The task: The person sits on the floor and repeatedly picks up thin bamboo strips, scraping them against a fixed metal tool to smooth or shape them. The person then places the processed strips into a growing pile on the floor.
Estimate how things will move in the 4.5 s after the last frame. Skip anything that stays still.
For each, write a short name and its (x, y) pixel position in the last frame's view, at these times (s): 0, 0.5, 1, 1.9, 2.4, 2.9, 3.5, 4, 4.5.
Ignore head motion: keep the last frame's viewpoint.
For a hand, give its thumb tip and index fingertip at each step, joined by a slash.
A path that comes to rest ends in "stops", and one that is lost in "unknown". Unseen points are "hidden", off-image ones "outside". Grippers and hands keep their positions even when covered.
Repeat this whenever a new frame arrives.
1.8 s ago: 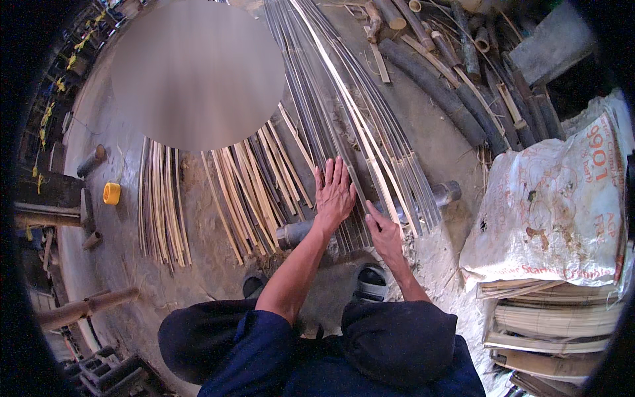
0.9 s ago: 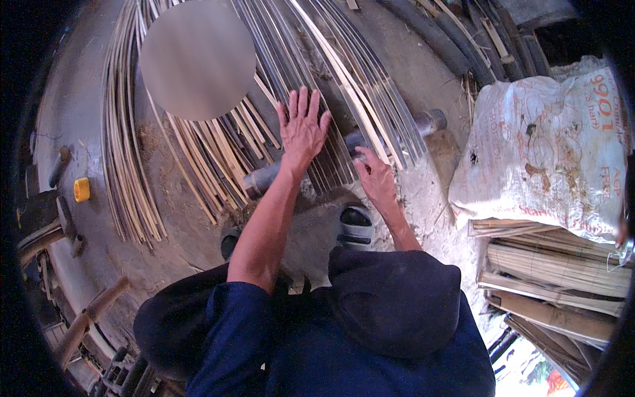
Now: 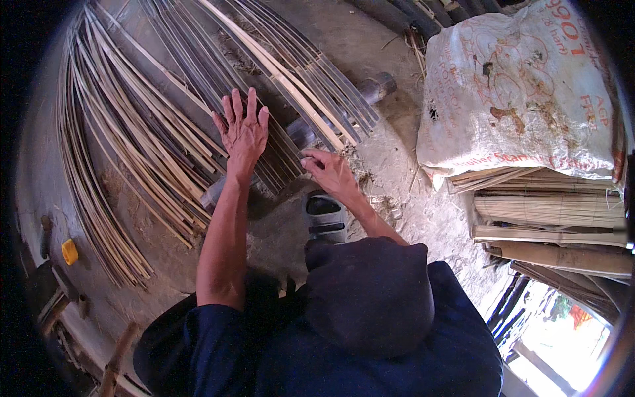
dark bamboo strip: hidden hidden hidden hidden hidden hidden (310, 62) (298, 41) (268, 42)
right hand: (306, 164)/(306, 155) (336, 152)/(344, 140) (343, 157)/(347, 149) (358, 145)/(362, 147) (354, 151)/(355, 148) (361, 149)/(349, 153) (368, 128)/(366, 129) (370, 131)/(366, 128) (339, 113)/(338, 115)

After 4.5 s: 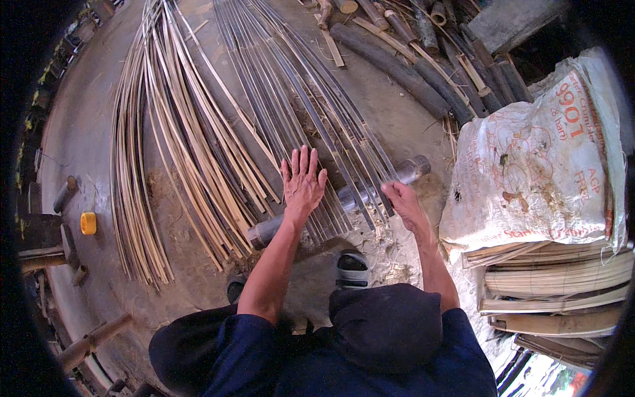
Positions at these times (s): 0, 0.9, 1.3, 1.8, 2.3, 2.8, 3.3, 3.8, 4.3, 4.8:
dark bamboo strip: (335, 111) (291, 98) (281, 122) (293, 165) (289, 163) (284, 166) (276, 160) (277, 131) hidden hidden
dark bamboo strip: hidden hidden hidden hidden hidden hidden hidden (366, 142) (342, 114) (284, 98)
left hand: (325, 170)/(314, 149) (329, 172)/(318, 150) (317, 166)/(302, 146) (293, 172)/(298, 174) (295, 171)/(296, 176) (292, 175)/(285, 185) (284, 172)/(274, 170) (324, 170)/(314, 146) (327, 175)/(316, 151) (331, 176)/(318, 152)
right hand: (383, 186)/(381, 187) (348, 195)/(351, 197) (321, 206)/(325, 208) (306, 198)/(311, 196) (304, 188)/(312, 186) (302, 195)/(306, 191) (336, 208)/(340, 206) (403, 215)/(399, 215) (399, 197)/(393, 200) (335, 203)/(333, 205)

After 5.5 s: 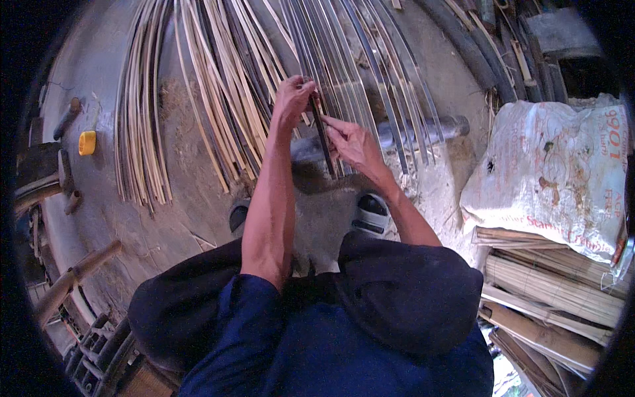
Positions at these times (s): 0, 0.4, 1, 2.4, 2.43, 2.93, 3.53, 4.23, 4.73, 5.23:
dark bamboo strip: (417, 75) (417, 75) hidden (399, 40) (404, 38) (347, 41) (350, 50) (357, 82) (357, 82) hidden
left hand: (315, 79)/(314, 88) (317, 95)/(306, 96) (303, 88)/(293, 87) (365, 111)/(357, 86) (366, 112)/(358, 86) (360, 113)/(354, 85) (364, 107)/(355, 82) (366, 105)/(363, 80) (369, 108)/(363, 82) unknown
right hand: (330, 128)/(329, 115) (354, 133)/(352, 130) (387, 154)/(382, 155) (426, 109)/(428, 110) (427, 108)/(428, 110) (374, 128)/(374, 117) (377, 127)/(377, 117) (385, 161)/(383, 156) (404, 184)/(400, 182) (420, 170)/(413, 171)

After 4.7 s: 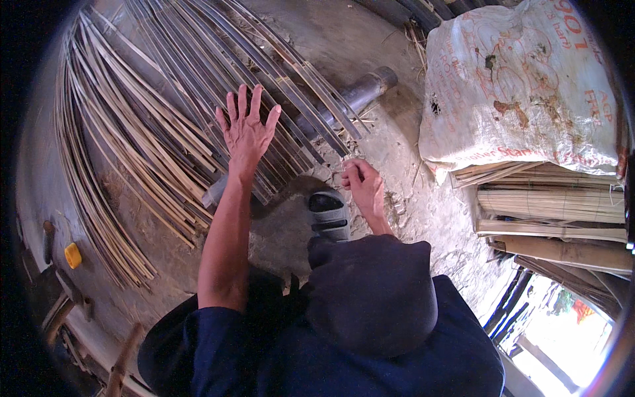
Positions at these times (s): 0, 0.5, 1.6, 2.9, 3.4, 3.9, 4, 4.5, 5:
dark bamboo strip: (296, 79) (300, 77) (273, 71) (218, 46) (209, 44) (210, 46) (209, 49) (221, 51) (250, 75)
right hand: (348, 165)/(344, 164) (360, 142)/(354, 147) (344, 148)/(339, 155) (305, 131)/(312, 139) (319, 150)/(321, 159) (314, 152)/(320, 160) (310, 146)/(317, 155) (298, 134)/(295, 121) (300, 136)/(295, 119)

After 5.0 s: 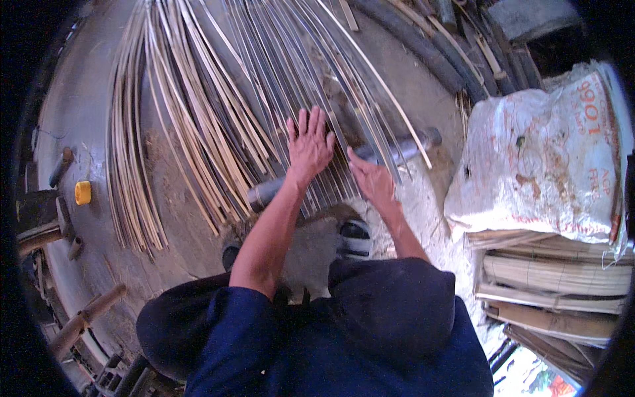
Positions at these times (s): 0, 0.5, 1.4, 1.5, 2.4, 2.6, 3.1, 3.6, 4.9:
dark bamboo strip: (323, 99) (331, 112) (307, 77) (307, 77) hidden hidden hidden hidden hidden
dark bamboo strip: hidden (370, 108) (343, 65) (339, 66) (320, 90) (331, 115) (331, 115) hidden hidden
dark bamboo strip: hidden hidden hidden hidden hidden (362, 113) (362, 113) (334, 79) (341, 103)
left hand: (331, 135)/(321, 111) (338, 135)/(321, 110) (342, 140)/(329, 114) (345, 141)/(333, 115) (342, 136)/(334, 112) (338, 136)/(331, 112) (340, 137)/(333, 112) (346, 140)/(336, 113) (343, 137)/(340, 113)
right hand: (350, 167)/(349, 152) (350, 163)/(347, 147) (387, 147)/(388, 155) (378, 155)/(381, 163) (354, 163)/(355, 150) (364, 172)/(366, 161) (368, 186)/(369, 181) (377, 171)/(379, 165) (375, 177)/(375, 168)

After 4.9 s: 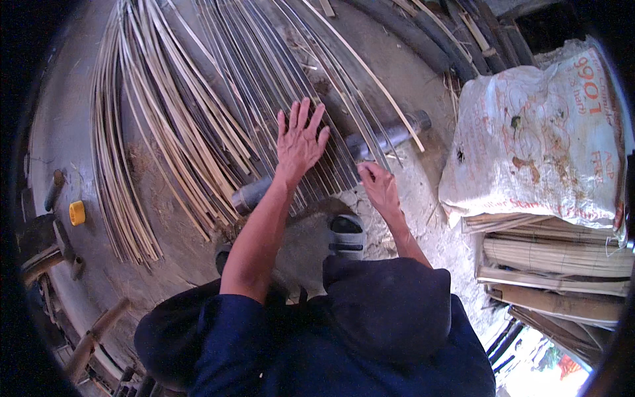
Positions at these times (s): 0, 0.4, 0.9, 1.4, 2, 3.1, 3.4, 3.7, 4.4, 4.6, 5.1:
dark bamboo strip: (319, 94) (320, 104) (312, 108) (298, 76) hidden hidden hidden hidden hidden hidden hidden
dark bamboo strip: hidden hidden (347, 101) (326, 69) (300, 70) (311, 89) (311, 89) hidden hidden hidden hidden
dark bamboo strip: hidden hidden hidden hidden (335, 73) (335, 73) (347, 88) (324, 68) (306, 63) (307, 67) (294, 50)
left hand: (326, 129)/(320, 105) (322, 126)/(310, 101) (318, 124)/(301, 102) (329, 126)/(316, 101) (326, 128)/(313, 105) (330, 128)/(318, 104) stops
right hand: (363, 167)/(362, 158) (360, 173)/(358, 170) (354, 178)/(354, 176) (359, 162)/(363, 161) (353, 158)/(352, 146) (387, 159)/(388, 156) (378, 164)/(383, 154) (363, 148)/(362, 154) (358, 152)/(358, 139) (355, 149)/(354, 139) (360, 157)/(359, 145)

